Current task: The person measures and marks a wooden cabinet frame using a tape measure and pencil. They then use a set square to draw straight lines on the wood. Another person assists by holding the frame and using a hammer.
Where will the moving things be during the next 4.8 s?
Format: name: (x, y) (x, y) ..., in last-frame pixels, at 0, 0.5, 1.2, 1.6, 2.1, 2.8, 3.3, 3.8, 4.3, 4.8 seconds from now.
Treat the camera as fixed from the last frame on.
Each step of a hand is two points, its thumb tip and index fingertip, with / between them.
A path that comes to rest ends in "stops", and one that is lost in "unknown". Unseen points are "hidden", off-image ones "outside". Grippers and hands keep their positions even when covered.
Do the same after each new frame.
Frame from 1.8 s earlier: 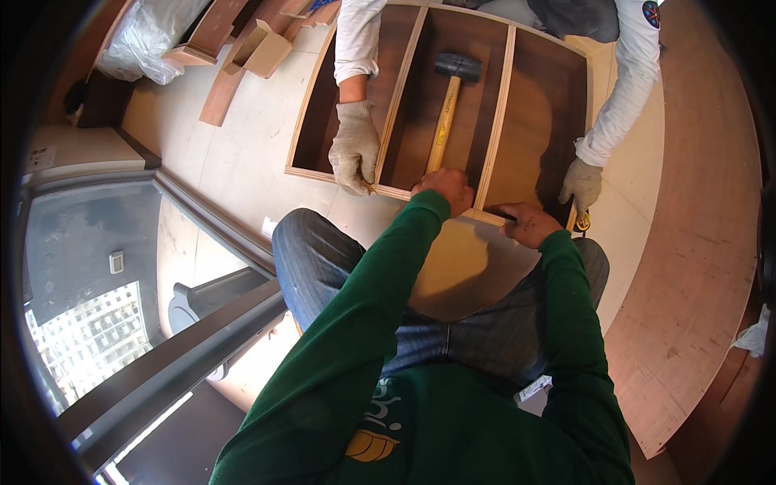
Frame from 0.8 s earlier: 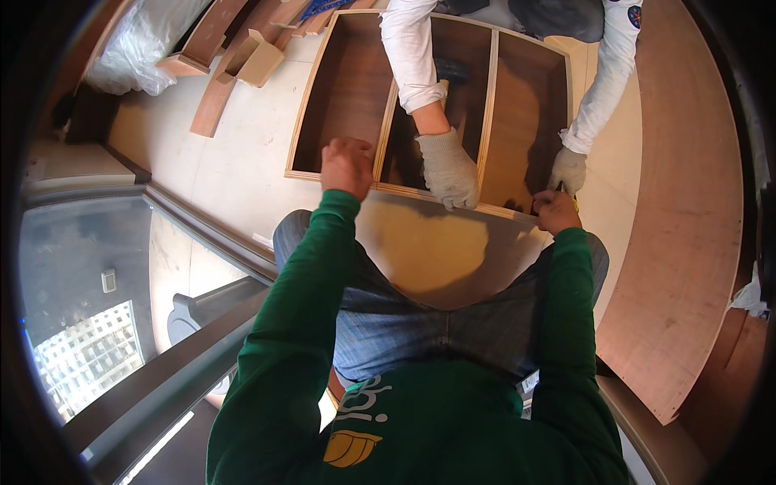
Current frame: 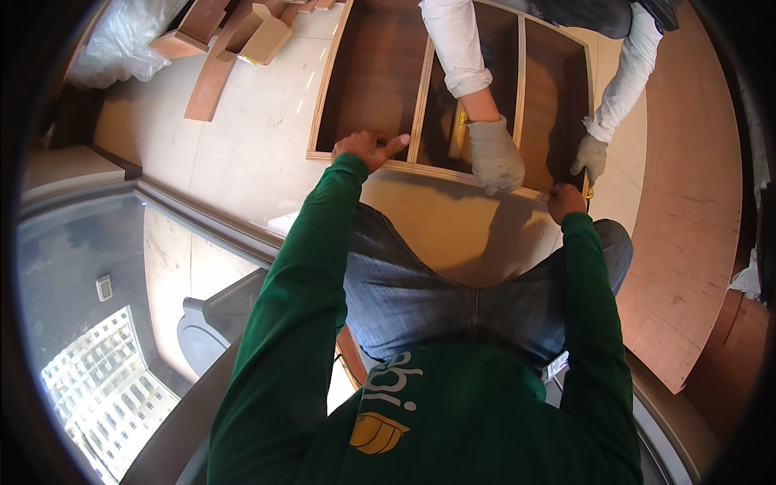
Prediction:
blue triangular set square: outside outside outside outside outside outside outside outside outside (481, 140)
left hand: (405, 137)/(383, 143) (414, 148)/(383, 151) (389, 142)/(376, 141) (381, 145)/(376, 141) (366, 136)/(354, 140) (372, 149)/(367, 145) outside outside (268, 29)/(268, 33) (393, 167)/(416, 145)
right hand: (542, 196)/(552, 193) (542, 195)/(552, 194) (537, 195)/(552, 197) (538, 196)/(548, 196) (525, 188)/(537, 189) (394, 105)/(427, 73) (371, 122)/(393, 75) (367, 126)/(390, 79) (349, 80)/(364, 79) (498, 129)/(467, 133)

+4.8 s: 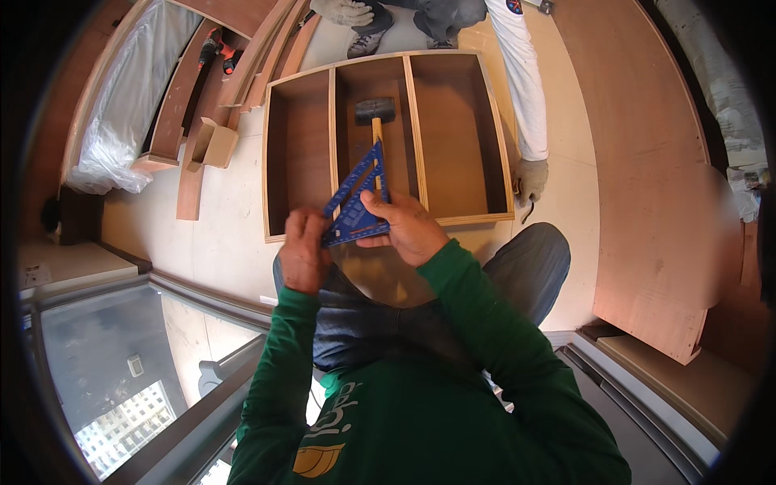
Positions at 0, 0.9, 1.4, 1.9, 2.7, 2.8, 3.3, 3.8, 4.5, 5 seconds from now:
blue triangular set square: (360, 204) (399, 214) (397, 230) (395, 255) (391, 246) (395, 248) (402, 225) (406, 202) stops
left hand: (314, 241)/(322, 222) (405, 230)/(374, 189) (386, 217)/(376, 209) (380, 229)/(375, 225) (395, 270)/(396, 241) (397, 272)/(398, 242) (405, 261)/(400, 257) (405, 239)/(409, 224) stops
right hand: (367, 191)/(357, 198) (406, 142)/(402, 146) (410, 95)/(407, 96) (368, 98)/(363, 97) (504, 194)/(483, 214) (492, 203)/(469, 228) (415, 251)/(412, 255) (416, 232)/(419, 234) (411, 238)/(406, 238) (412, 232)/(408, 237)

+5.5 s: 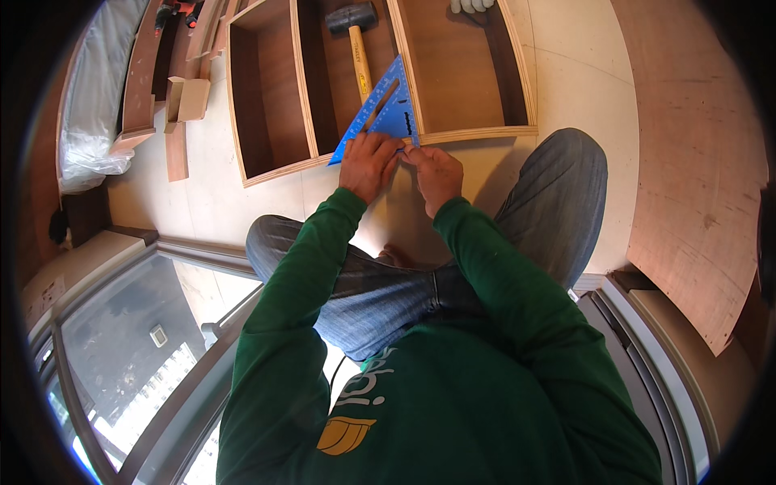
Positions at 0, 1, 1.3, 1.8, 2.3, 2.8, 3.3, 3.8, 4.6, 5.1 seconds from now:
short pencil: hidden hidden hidden (457, 126) (437, 131) (467, 118) (447, 128) (445, 132) (443, 138) (443, 130)
right hand: (410, 149)/(409, 154) (479, 128)/(467, 125) (484, 105)/(473, 108) (458, 127)/(451, 123) (427, 134)/(433, 127) (452, 115)/(453, 104) (435, 129)/(435, 115) (435, 134)/(433, 121) (436, 144)/(431, 131) (438, 132)/(433, 119)

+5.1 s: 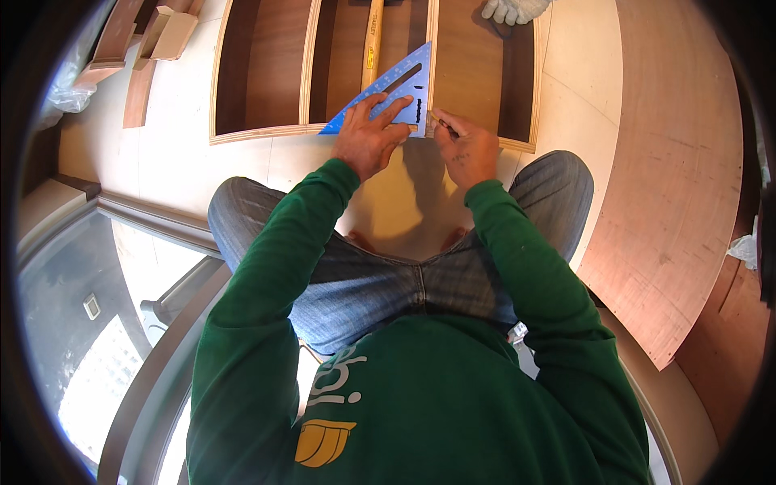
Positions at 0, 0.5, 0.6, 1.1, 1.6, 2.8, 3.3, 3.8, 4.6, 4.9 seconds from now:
blue triangular set square: (395, 96) (385, 95) (372, 90) (256, 75) (288, 102) (286, 99) (291, 98) stops
short pencil: (446, 126) (480, 150) (491, 132) (485, 120) (454, 126) (451, 130) (449, 130) (442, 127) (338, 122) (337, 122)
left hand: (395, 140)/(401, 136) (387, 137)/(392, 132) (374, 134)/(375, 129) (275, 113)/(278, 109) (286, 139)/(292, 134) (287, 141)/(302, 129) (290, 140)/(305, 128) (292, 136)/(305, 126) stops
right hand: (440, 127)/(439, 113) (469, 147)/(470, 138) (485, 131)/(484, 127) (489, 115)/(485, 117) (440, 122)/(441, 118) (439, 126)/(441, 121) (436, 126)/(439, 121) (427, 126)/(429, 119) (330, 124)/(329, 110) (328, 124)/(326, 111)

